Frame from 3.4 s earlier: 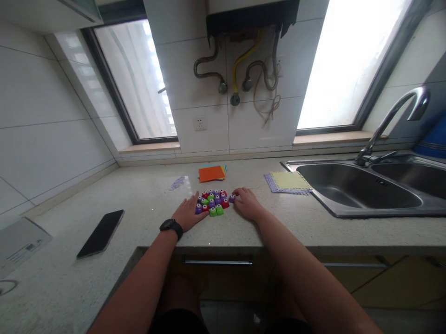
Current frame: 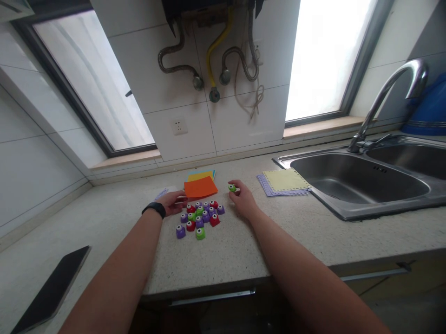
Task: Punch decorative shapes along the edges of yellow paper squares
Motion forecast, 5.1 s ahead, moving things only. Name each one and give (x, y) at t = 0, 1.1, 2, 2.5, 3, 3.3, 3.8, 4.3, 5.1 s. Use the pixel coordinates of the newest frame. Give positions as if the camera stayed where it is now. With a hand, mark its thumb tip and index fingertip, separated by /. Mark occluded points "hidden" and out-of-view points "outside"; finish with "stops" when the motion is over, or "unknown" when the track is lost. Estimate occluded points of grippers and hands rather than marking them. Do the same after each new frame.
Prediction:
orange paper square: (200, 188) (200, 189) (200, 184) (196, 203) (195, 231) (192, 219) (184, 210) (180, 207) (177, 208)
small green craft punch: (233, 188) (233, 188) (214, 204) (220, 212) (220, 226) (221, 218) (225, 200) (212, 192) (212, 206)
left hand: (186, 191)/(187, 193) (189, 190)/(191, 190) (197, 193)/(197, 187) (168, 204)/(188, 209) (178, 232)/(191, 230) (184, 228)/(188, 222) (176, 220)/(180, 219) (173, 217)/(176, 212) (174, 217)/(175, 219)
right hand: (232, 194)/(229, 185) (229, 190)/(229, 184) (216, 206)/(212, 186) (223, 212)/(213, 202) (216, 227)/(205, 220) (220, 221)/(210, 190) (222, 203)/(219, 199) (207, 192)/(209, 190) (207, 202)/(211, 204)

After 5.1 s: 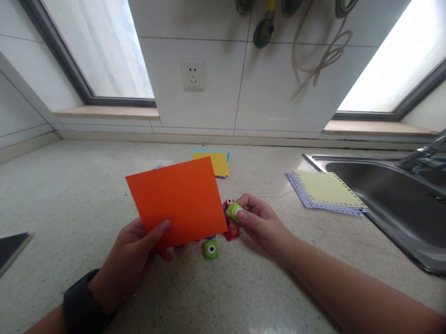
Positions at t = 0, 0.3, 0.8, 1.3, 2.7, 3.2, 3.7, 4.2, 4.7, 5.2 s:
orange paper square: (178, 202) (179, 204) (179, 203) (175, 202) (177, 205) (186, 215) (175, 227) (172, 219) (183, 203) (182, 207)
small green craft punch: (234, 212) (234, 214) (233, 215) (233, 219) (230, 227) (229, 222) (224, 229) (222, 230) (234, 223) (225, 233)
left hand: (173, 222)/(174, 220) (171, 222)/(172, 219) (173, 222)/(174, 221) (171, 224)/(171, 226) (172, 228)/(171, 230) (159, 222)/(172, 224) (178, 267)/(181, 271) (181, 231)/(192, 242) (190, 215)/(199, 230) (189, 225)/(196, 252)
right hand: (236, 212)/(238, 212) (234, 215)/(237, 215) (233, 218)/(236, 214) (231, 232)/(235, 214) (229, 243)/(225, 220) (228, 226)/(222, 213) (223, 234)/(216, 221) (223, 232)/(216, 219) (236, 224)/(226, 213) (225, 238)/(222, 231)

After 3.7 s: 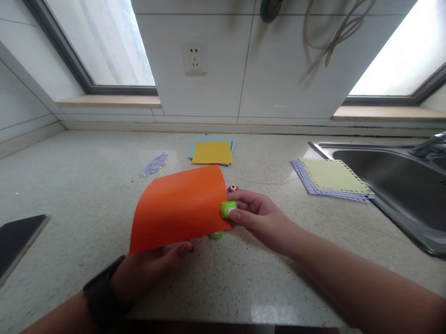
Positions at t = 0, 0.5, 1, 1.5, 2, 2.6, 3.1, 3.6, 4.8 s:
orange paper square: (181, 208) (178, 201) (188, 187) (187, 190) stops
small green craft punch: (229, 210) (227, 211) (239, 204) (230, 214) (229, 215) (228, 216) (229, 216) (229, 218) (228, 220)
left hand: (185, 244)/(188, 248) (187, 212)/(197, 223) (196, 198)/(204, 213) (194, 207)/(202, 231) (197, 215)/(200, 215) (198, 221)/(199, 214) (199, 216)/(198, 215) (198, 211)/(199, 214) (192, 212)/(200, 213)
right hand: (228, 214)/(221, 203) (227, 212)/(221, 202) (240, 204)/(231, 195) (230, 218)/(226, 212) (229, 218)/(225, 212) (228, 222)/(223, 214) (227, 221)/(222, 218) (227, 223)/(225, 219) (226, 226)/(225, 224)

